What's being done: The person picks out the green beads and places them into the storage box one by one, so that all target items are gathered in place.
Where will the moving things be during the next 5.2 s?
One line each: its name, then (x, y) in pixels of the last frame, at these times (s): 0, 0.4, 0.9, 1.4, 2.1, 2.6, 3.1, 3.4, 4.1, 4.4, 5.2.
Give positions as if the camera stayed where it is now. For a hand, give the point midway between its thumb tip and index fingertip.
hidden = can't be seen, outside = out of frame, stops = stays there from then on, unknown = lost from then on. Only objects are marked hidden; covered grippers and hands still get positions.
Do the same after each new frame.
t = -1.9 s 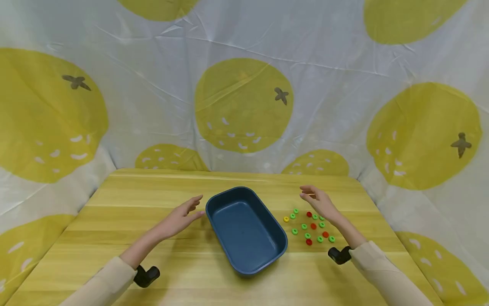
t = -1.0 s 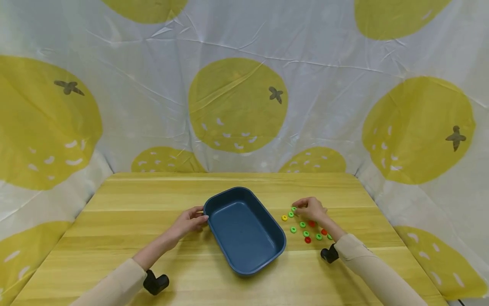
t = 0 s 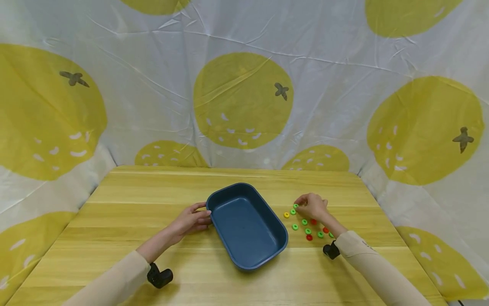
green ring bead: (296, 206) (287, 188) (235, 191) (219, 213) stops
green ring bead: (293, 212) (293, 212) (293, 212) (293, 212) (293, 212) (293, 212) (293, 212) (293, 212) (293, 209) (292, 200) (232, 195)
right hand: (292, 207) (281, 189) (230, 194) (213, 214) (218, 204) (251, 184) (287, 201) (288, 210) (288, 211) (286, 201) (227, 196)

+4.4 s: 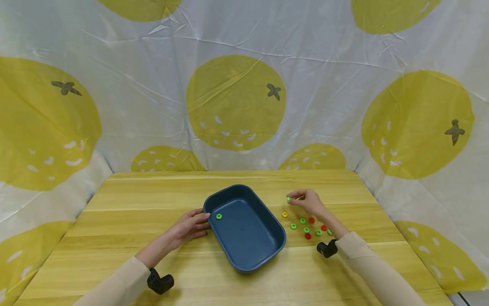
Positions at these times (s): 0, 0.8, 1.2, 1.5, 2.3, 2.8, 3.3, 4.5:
green ring bead: (289, 199) (229, 197) (225, 210) stops
green ring bead: (293, 226) (293, 226) (293, 226) (293, 226) (293, 226) (293, 226) (293, 226) (292, 215)
right hand: (283, 200) (223, 199) (217, 212) (217, 214) (223, 193) (262, 187) (283, 210) (285, 218)

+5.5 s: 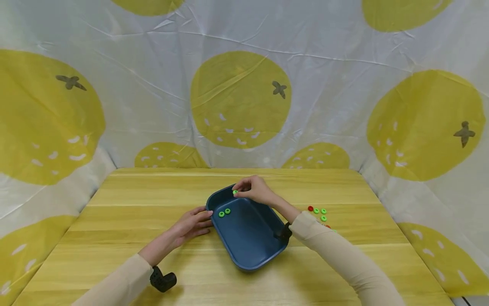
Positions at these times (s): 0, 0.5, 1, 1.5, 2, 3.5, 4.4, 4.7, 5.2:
green ring bead: (235, 193) (231, 200) (233, 208) stops
green ring bead: (305, 221) (305, 221) (305, 221) (305, 221) (305, 221) (305, 221) (305, 220) (304, 217) (296, 203)
right hand: (229, 194) (224, 202) (225, 210) (226, 207) (224, 197) (290, 199) (299, 222) (299, 219) (290, 204)

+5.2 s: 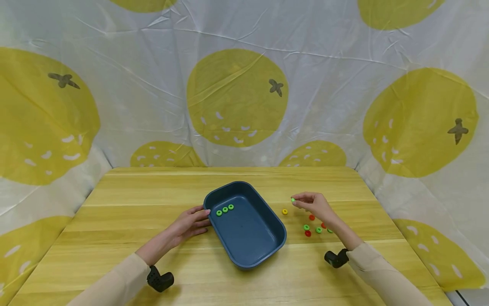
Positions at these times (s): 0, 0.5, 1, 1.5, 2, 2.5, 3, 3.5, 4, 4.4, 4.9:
green ring bead: (293, 201) (270, 184) (240, 180) (234, 199) (236, 204) stops
right hand: (288, 202) (265, 186) (234, 181) (227, 200) (228, 205) (226, 198) (233, 182) (262, 183) (284, 196) (296, 210) (299, 226)

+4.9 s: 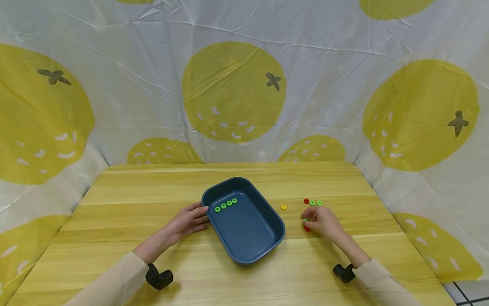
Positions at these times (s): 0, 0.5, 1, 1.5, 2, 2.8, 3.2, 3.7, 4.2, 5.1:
green ring bead: (305, 222) (306, 219) hidden hidden hidden (236, 193) (237, 194) (239, 196) stops
right hand: (298, 222) (299, 221) (286, 204) (269, 190) (246, 179) (228, 195) (230, 197) (230, 198) (226, 187) (271, 179)

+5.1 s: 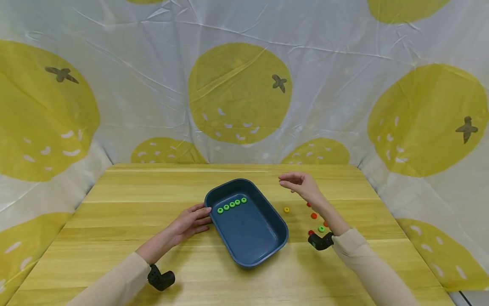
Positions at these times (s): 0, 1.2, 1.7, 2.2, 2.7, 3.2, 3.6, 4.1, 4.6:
green ring bead: hidden (316, 206) (315, 202) (298, 186) (270, 173) (243, 175) (225, 197) (223, 215) (223, 217)
right hand: (276, 182) (309, 207) (310, 203) (292, 186) (265, 174) (237, 176) (218, 198) (216, 217) (215, 215)

